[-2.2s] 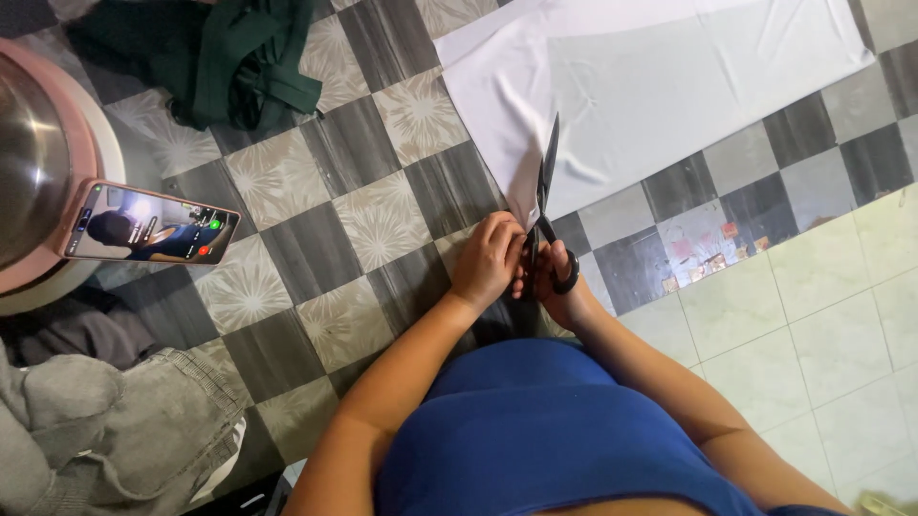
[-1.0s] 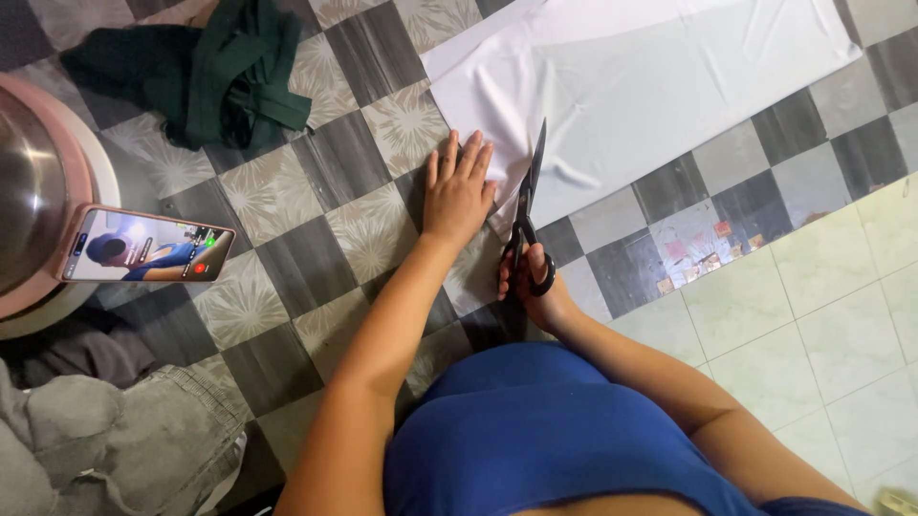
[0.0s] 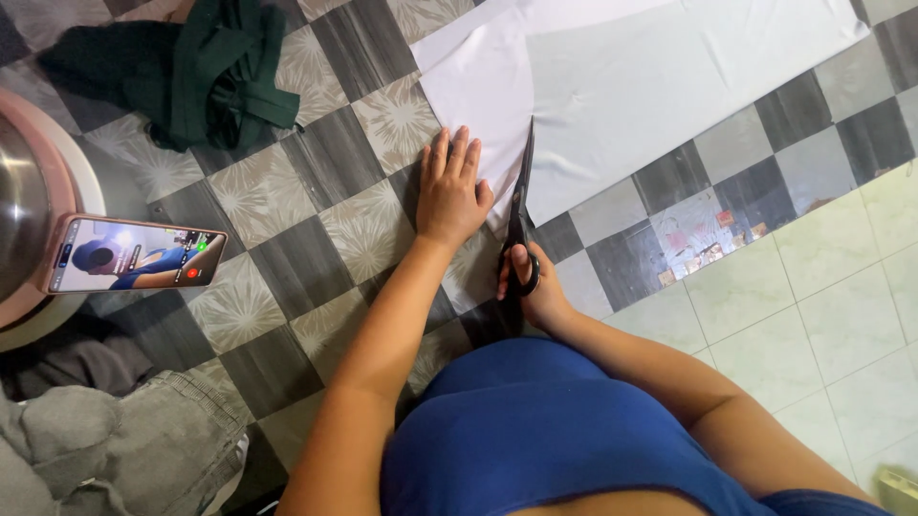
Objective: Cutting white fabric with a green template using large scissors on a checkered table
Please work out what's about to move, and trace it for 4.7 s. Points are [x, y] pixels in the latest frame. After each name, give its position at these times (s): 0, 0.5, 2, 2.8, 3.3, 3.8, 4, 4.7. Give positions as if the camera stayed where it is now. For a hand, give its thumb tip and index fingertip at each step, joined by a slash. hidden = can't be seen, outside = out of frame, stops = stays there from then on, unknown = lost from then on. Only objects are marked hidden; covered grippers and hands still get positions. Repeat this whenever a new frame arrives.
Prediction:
large black-handled scissors: [518, 218] [531, 201] [551, 149] [555, 143] [546, 108] [537, 76] stops
large white and pale green fabric panel: [645, 74] [646, 75] hidden [660, 69] [663, 55] [666, 39] [648, 39] [648, 39]
right hand: [520, 245]/[508, 260] [540, 228]/[520, 243] [556, 165]/[548, 189] [555, 161]/[559, 181] [548, 121]/[552, 147] [543, 90]/[547, 116] [532, 102]/[545, 120] [538, 91]/[547, 113]

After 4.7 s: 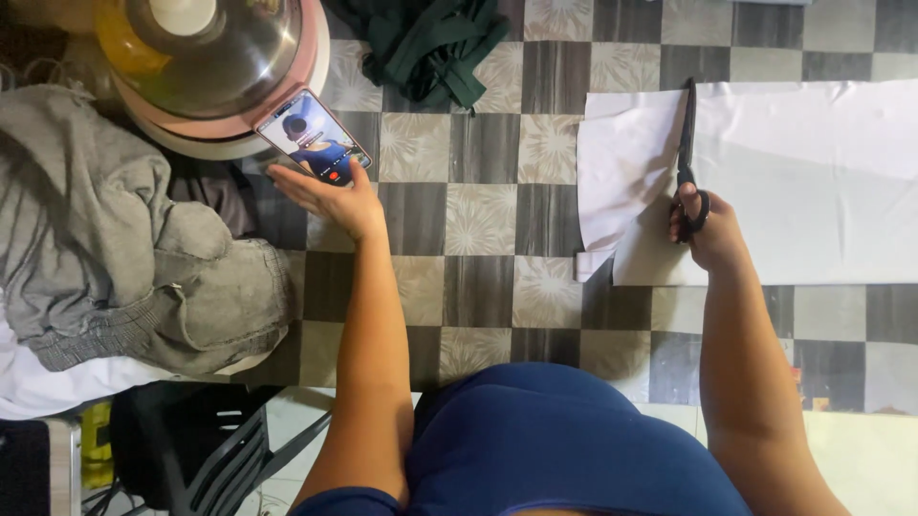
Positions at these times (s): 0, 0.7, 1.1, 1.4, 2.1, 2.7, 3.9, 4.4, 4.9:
large black-handled scissors: [686, 169] [684, 170] [685, 171] [683, 169] [684, 168] [684, 170] [673, 308] [611, 393] [559, 352]
smartphone in pink case: [313, 138] [309, 136] [291, 165] [239, 174] stops
white fabric offcut: hidden hidden hidden hidden hidden hidden [571, 221] [548, 246] [546, 242]
left hand: [354, 162]/[274, 166] [361, 127]/[274, 166] [334, 167]/[256, 171] [293, 180]/[215, 170] [298, 177]/[203, 171] [537, 264]/[554, 244] [496, 298]/[507, 297] [482, 346]/[480, 327] [469, 342]/[469, 336]
right hand: [684, 180]/[678, 203] [681, 182]/[676, 203] [685, 184]/[676, 211] [682, 183]/[674, 209] [682, 183]/[675, 208] [681, 183]/[677, 207] [683, 346]/[683, 347] [624, 432]/[625, 424] [571, 380]/[576, 377]

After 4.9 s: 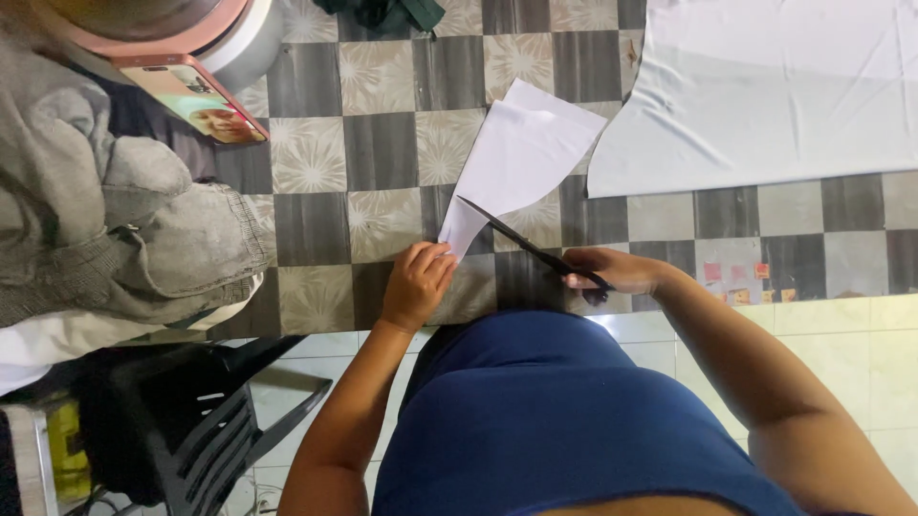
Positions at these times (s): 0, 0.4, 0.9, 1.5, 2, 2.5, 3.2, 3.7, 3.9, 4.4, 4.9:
large black-handled scissors: [545, 258] [536, 249] [519, 243] [502, 243] [600, 280] [563, 242] [554, 231] [523, 206] [519, 207] [500, 192] [544, 175]
white fabric offcut: [522, 152] [518, 150] [506, 151] [497, 153] [499, 151] [496, 152] [491, 148] [487, 146] stops
narrow white fabric scrap: hidden hidden hidden [419, 239] [379, 235] stops
left hand: [455, 264]/[454, 259] [452, 263]/[451, 259] [434, 255]/[433, 255] [399, 246]/[403, 241] [482, 226]/[486, 212] [480, 208]/[475, 208] [478, 207]/[473, 209] [478, 208]/[475, 210] [477, 207]/[474, 209] [475, 208]/[473, 208] [419, 213]/[422, 207]
right hand: [560, 281]/[564, 282] [547, 280]/[563, 276] [534, 268]/[549, 271] [518, 274]/[528, 266] [618, 310]/[627, 321] [577, 265]/[576, 269] [569, 256]/[576, 261] [537, 235]/[550, 236] [532, 240]/[546, 237] [514, 218]/[528, 218] [557, 212]/[559, 208]

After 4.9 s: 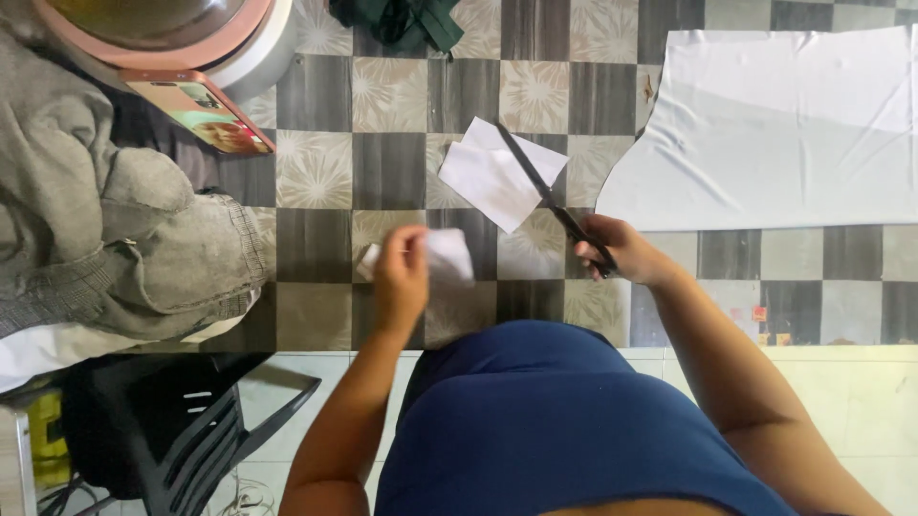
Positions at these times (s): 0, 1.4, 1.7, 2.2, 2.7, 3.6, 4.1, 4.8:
large black-handled scissors: [556, 208] [625, 255] [700, 254] outside outside [820, 281] [807, 273] [871, 235]
large white and pale green fabric panel: [777, 129] [777, 129] [777, 129] [777, 129] [777, 129] [797, 129] [785, 144] [638, 139]
white fabric offcut: [499, 173] [513, 190] [611, 220] outside outside hidden hidden hidden
left hand: [428, 242]/[431, 235] [493, 185]/[480, 162] [606, 213]/[585, 191] outside outside [620, 229]/[627, 220] [592, 219]/[591, 215] [553, 192]/[536, 162]
right hand: [567, 248]/[569, 242] [621, 297]/[634, 287] [695, 306]/[705, 295] outside outside [866, 331]/[874, 304] [839, 325]/[828, 290] [851, 278]/[873, 284]

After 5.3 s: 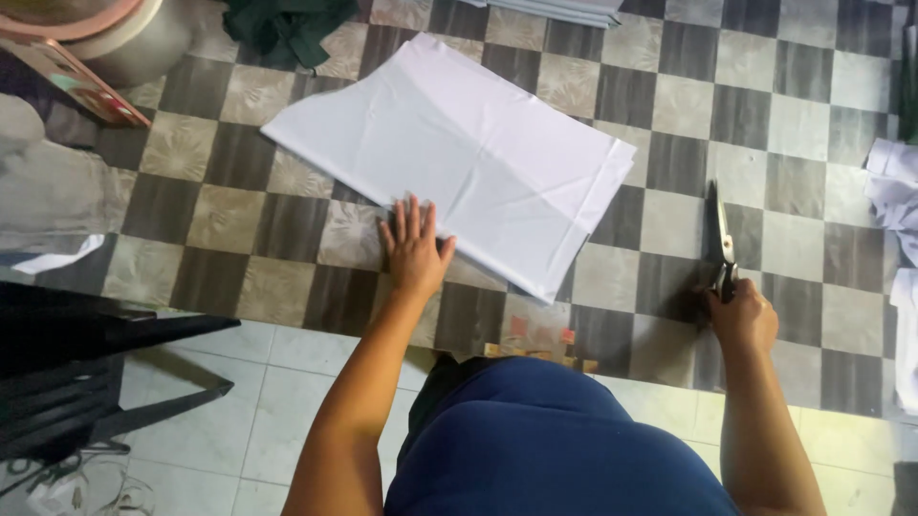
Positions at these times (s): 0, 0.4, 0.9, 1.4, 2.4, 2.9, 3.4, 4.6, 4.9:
large black-handled scissors: [724, 251] [732, 229] stops
large white and pale green fabric panel: [462, 161] [468, 164] [480, 172] [483, 194] [461, 143] [471, 142] [467, 143] [473, 157] [472, 141]
left hand: [453, 238]/[431, 202] [522, 297]/[521, 280] [534, 299]/[532, 295] [559, 341]/[584, 316] [396, 47]/[405, 41] [412, 50]/[417, 43] [406, 46]/[407, 41] [409, 42]/[413, 40] [409, 44]/[416, 34]
right hand: [706, 292]/[733, 295] [724, 278]/[746, 267] [730, 282]/[751, 271] [685, 224]/[696, 207] [623, 177]/[623, 165] [626, 156]/[626, 146] [622, 151]/[626, 147] [635, 154]/[635, 151] [646, 170]/[655, 153]

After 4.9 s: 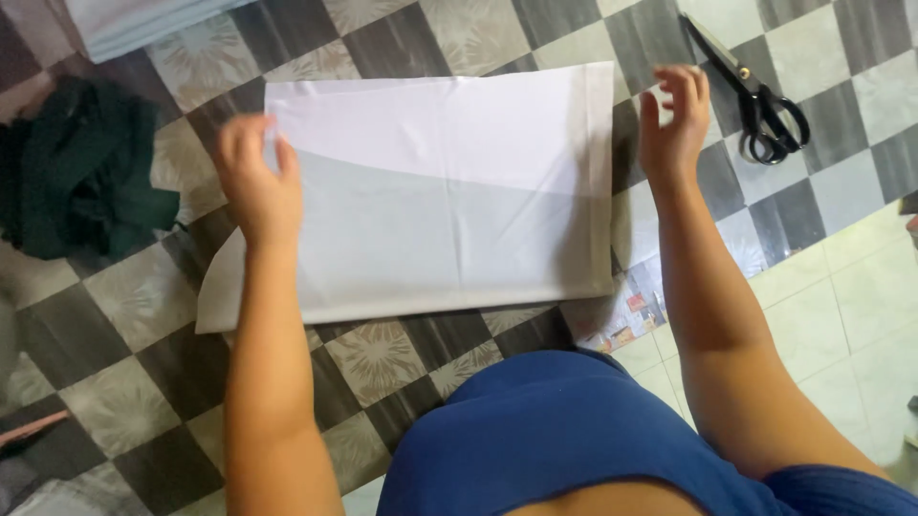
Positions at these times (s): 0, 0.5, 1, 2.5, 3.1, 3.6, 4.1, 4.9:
large black-handled scissors: [747, 86] [747, 86] [747, 86] [747, 86] [747, 86] [752, 95] [759, 115] [796, 141]
large white and pale green fabric panel: [430, 198] [429, 200] [423, 208] [431, 231] [408, 270] [416, 252] [473, 269] [481, 273]
left hand: [275, 141]/[275, 125] [394, 267]/[351, 230] [266, 295]/[214, 273] [258, 318]/[254, 322] [245, 300]/[215, 310] [545, 325]/[519, 294] [575, 330]/[560, 316] [581, 333]/[578, 326]
right hand: [641, 101]/[646, 78] [529, 269]/[520, 223] [529, 272]/[517, 225] [572, 316]/[555, 306] [549, 377]/[535, 367] [748, 154]/[756, 125] [756, 152]/[754, 136] [683, 207]/[665, 196]

